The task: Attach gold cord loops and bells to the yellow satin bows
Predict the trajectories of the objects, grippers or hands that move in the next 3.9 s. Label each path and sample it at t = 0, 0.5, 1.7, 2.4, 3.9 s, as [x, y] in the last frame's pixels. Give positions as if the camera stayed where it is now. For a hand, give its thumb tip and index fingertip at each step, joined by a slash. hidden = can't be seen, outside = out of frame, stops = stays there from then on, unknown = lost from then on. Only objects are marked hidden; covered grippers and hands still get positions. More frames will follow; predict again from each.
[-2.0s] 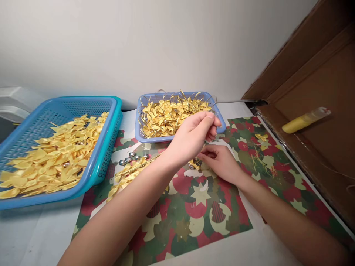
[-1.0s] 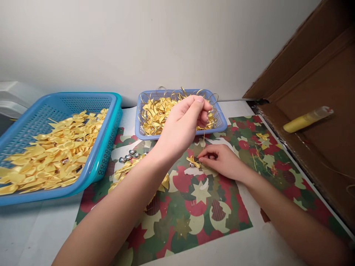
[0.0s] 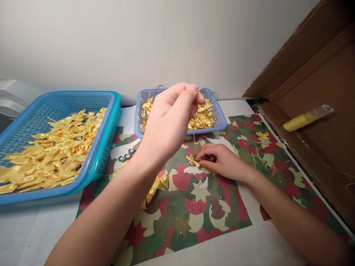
left hand: [195, 90]/[200, 111] [185, 162]/[185, 157] [191, 153]/[190, 158] [194, 153]/[188, 159] [191, 144]/[190, 151]

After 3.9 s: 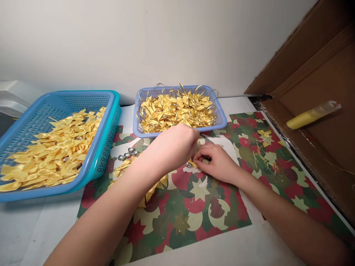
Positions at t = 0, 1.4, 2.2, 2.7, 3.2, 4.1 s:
yellow satin bow with bell and gold loop: [192, 163] [192, 163] [189, 172] [193, 173] [193, 168] [197, 177]
left hand: [190, 143]/[189, 150] [188, 142]/[187, 149] [190, 163]/[192, 166] [197, 168]/[195, 163] [188, 172]/[190, 169] [193, 176]/[188, 191]
right hand: [197, 161]/[195, 164] [198, 165]/[199, 169] [200, 174]/[205, 178] [210, 169]/[205, 172] [198, 173]/[204, 183] [200, 177]/[217, 190]

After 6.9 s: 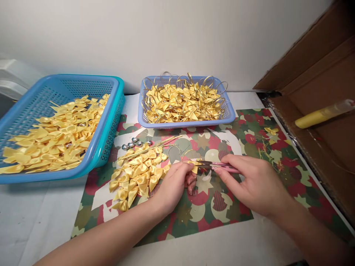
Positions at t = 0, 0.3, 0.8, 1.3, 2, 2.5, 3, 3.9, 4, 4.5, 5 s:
yellow satin bow with bell and gold loop: [194, 166] [195, 166] [196, 166] [201, 170] [206, 178] [207, 181] [203, 178] [199, 178] [190, 168] hidden hidden
pink thread snips: [220, 166] [219, 166] [219, 167] [240, 147] [234, 167] [224, 184] [227, 170] [219, 179] [220, 172] [213, 157] [210, 150]
left hand: [193, 165]/[190, 179] [194, 166]/[187, 177] [195, 168]/[187, 177] [198, 170]/[190, 184] [203, 175]/[193, 192] [207, 184]/[195, 197] [201, 177]/[194, 191] [197, 175]/[190, 192] [187, 166]/[181, 184] [152, 94]/[149, 95] [158, 190]/[162, 184]
right hand: [219, 167]/[222, 171] [218, 165]/[221, 172] [217, 165]/[223, 174] [243, 153]/[239, 162] [215, 167]/[225, 180] [213, 186]/[222, 193] [216, 173]/[219, 187] [206, 176]/[213, 185] [210, 171]/[211, 175] [208, 160]/[209, 163] [213, 151]/[211, 150]

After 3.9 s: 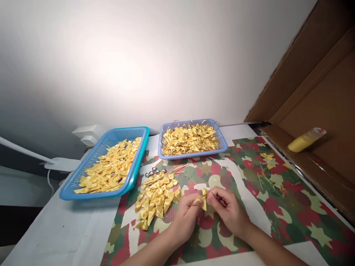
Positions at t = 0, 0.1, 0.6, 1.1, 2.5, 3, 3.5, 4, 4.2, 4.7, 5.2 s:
yellow satin bow with bell and gold loop: [203, 199] [194, 189] hidden hidden hidden hidden hidden hidden hidden hidden hidden
pink thread snips: [219, 199] [219, 193] [214, 181] [213, 176] [217, 183] stops
short gold cord: hidden hidden hidden hidden hidden [206, 198] [210, 206] [213, 206] [210, 205] [210, 207] [209, 209]
left hand: [201, 196]/[196, 212] [192, 187]/[188, 203] [168, 136]/[166, 137] [171, 210]/[174, 205] [206, 194]/[200, 207] [201, 193]/[197, 205] [195, 186]/[200, 188] [215, 208]/[215, 216] [211, 205]/[210, 213] [206, 204]/[204, 215] [207, 206]/[202, 218]
right hand: [208, 196]/[215, 206] [211, 192]/[214, 197] [210, 183]/[213, 187] [215, 176]/[214, 176] [213, 193]/[211, 183] [213, 200]/[212, 205] [217, 208]/[216, 214] [216, 201]/[214, 198] [212, 208]/[212, 209] [213, 203]/[218, 207] [211, 201]/[214, 207]

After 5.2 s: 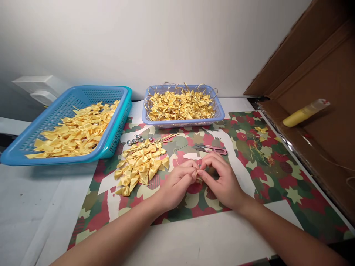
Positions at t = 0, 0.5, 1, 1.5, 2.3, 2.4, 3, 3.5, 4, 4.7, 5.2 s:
short gold cord: [198, 176] [196, 174] [198, 170] [193, 176] [207, 176] [207, 176] [206, 171] [200, 164] [199, 168] [195, 167] [200, 172]
left hand: [196, 173]/[190, 184] [193, 170]/[187, 179] [194, 164]/[190, 175] [191, 161]/[188, 168] [205, 174]/[201, 181] [204, 173]/[200, 180] [195, 162]/[193, 168] [195, 162]/[193, 167] [196, 162]/[194, 167] [191, 161]/[188, 166] [197, 181]/[191, 185]
right hand: [201, 168]/[204, 174] [202, 176]/[201, 180] [204, 174]/[203, 172] [200, 177]/[204, 182] [210, 176]/[215, 178] [211, 175]/[216, 177] [214, 176]/[218, 177] [210, 180]/[211, 166] [202, 172]/[195, 172] [203, 169]/[201, 176] [207, 170]/[207, 178]

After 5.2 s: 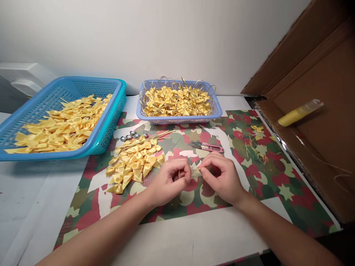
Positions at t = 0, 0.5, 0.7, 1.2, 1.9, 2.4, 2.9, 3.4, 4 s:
left hand: [193, 178]/[186, 182] [199, 172]/[197, 177] [198, 171]/[195, 177] [197, 174]/[193, 181] [196, 175]/[194, 181] [198, 175]/[198, 180] [198, 175]/[200, 179] [197, 173]/[198, 178] [198, 177]/[197, 182]
right hand: [202, 168]/[203, 175] [202, 170]/[199, 175] [201, 169]/[199, 174] [203, 169]/[201, 172] [203, 169]/[204, 174] [205, 171]/[207, 173] [202, 171]/[203, 174] [205, 167]/[208, 173] [206, 164]/[209, 170]

